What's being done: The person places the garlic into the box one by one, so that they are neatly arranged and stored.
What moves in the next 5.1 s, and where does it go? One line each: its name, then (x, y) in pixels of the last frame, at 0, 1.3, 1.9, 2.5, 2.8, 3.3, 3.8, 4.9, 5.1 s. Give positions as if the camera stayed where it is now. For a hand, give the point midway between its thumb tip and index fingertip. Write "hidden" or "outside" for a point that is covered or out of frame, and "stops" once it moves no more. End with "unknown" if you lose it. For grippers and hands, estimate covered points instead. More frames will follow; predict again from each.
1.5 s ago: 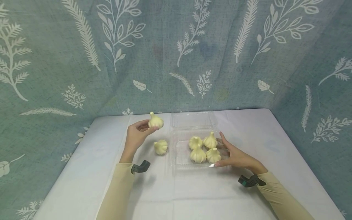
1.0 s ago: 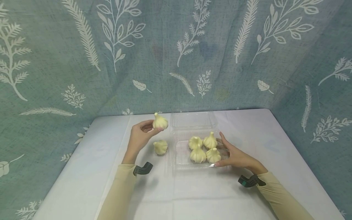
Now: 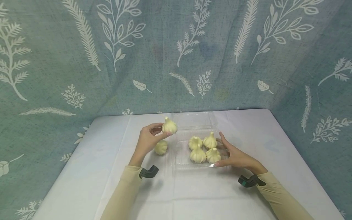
garlic bulb: (169, 127) (177, 133) (180, 136) (182, 140) stops
left hand: (161, 129) (169, 134) (171, 137) (173, 141) (174, 142) (174, 143) (173, 141) (145, 129) (144, 131)

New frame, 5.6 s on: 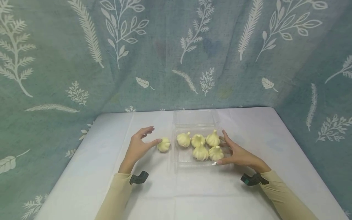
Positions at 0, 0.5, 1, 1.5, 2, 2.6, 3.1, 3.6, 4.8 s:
garlic bulb: (164, 145) (164, 145) (164, 145) (163, 144) (163, 144) (163, 143) (162, 141) (161, 138) (166, 137)
left hand: (151, 133) (153, 137) (155, 141) (156, 144) (155, 144) (154, 144) (153, 142) (153, 140) (158, 139)

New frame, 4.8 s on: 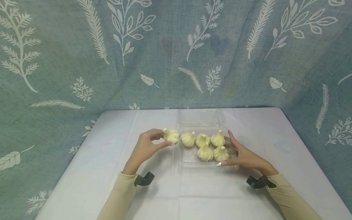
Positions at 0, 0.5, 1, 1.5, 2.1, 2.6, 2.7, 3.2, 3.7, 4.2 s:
garlic bulb: (172, 136) (175, 137) (179, 139) (184, 142) (187, 145) (189, 148) (189, 149) (190, 151) stops
left hand: (163, 138) (166, 139) (170, 141) (174, 144) (178, 147) (179, 149) (179, 150) (180, 151) stops

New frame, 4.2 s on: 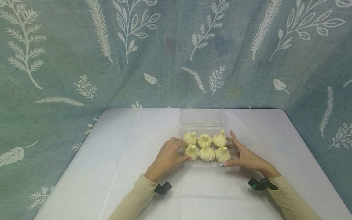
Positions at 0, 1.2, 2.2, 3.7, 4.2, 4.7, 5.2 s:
clear plastic clamshell box: (206, 141) (206, 141) (206, 141) (205, 140) (205, 138) (204, 136) (205, 134)
left hand: (183, 153) (182, 150) (162, 118) (173, 120) stops
right hand: (221, 146) (220, 146) (235, 121) (220, 121) stops

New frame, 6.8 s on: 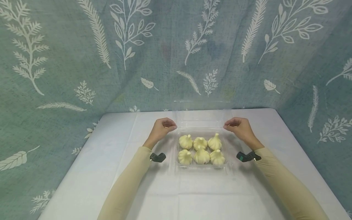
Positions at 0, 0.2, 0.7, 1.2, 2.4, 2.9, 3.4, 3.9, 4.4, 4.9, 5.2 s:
clear plastic clamshell box: (201, 138) (201, 140) (202, 145) (201, 147) stops
left hand: (169, 126) (170, 127) (168, 129) (168, 130) (168, 139) (167, 145) (167, 152) (167, 160) (168, 166) stops
right hand: (218, 125) (218, 127) (219, 131) (220, 131) (219, 138) (221, 142) (223, 149) (222, 161) (222, 169) stops

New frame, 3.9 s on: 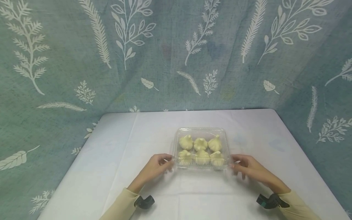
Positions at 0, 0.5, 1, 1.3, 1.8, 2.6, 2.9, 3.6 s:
left hand: (168, 160) (168, 166) (169, 167) (169, 167) (169, 167) (150, 149) (140, 131) (140, 118)
right hand: (222, 161) (222, 169) (222, 168) (222, 168) (222, 167) (235, 139) (244, 118) (241, 108)

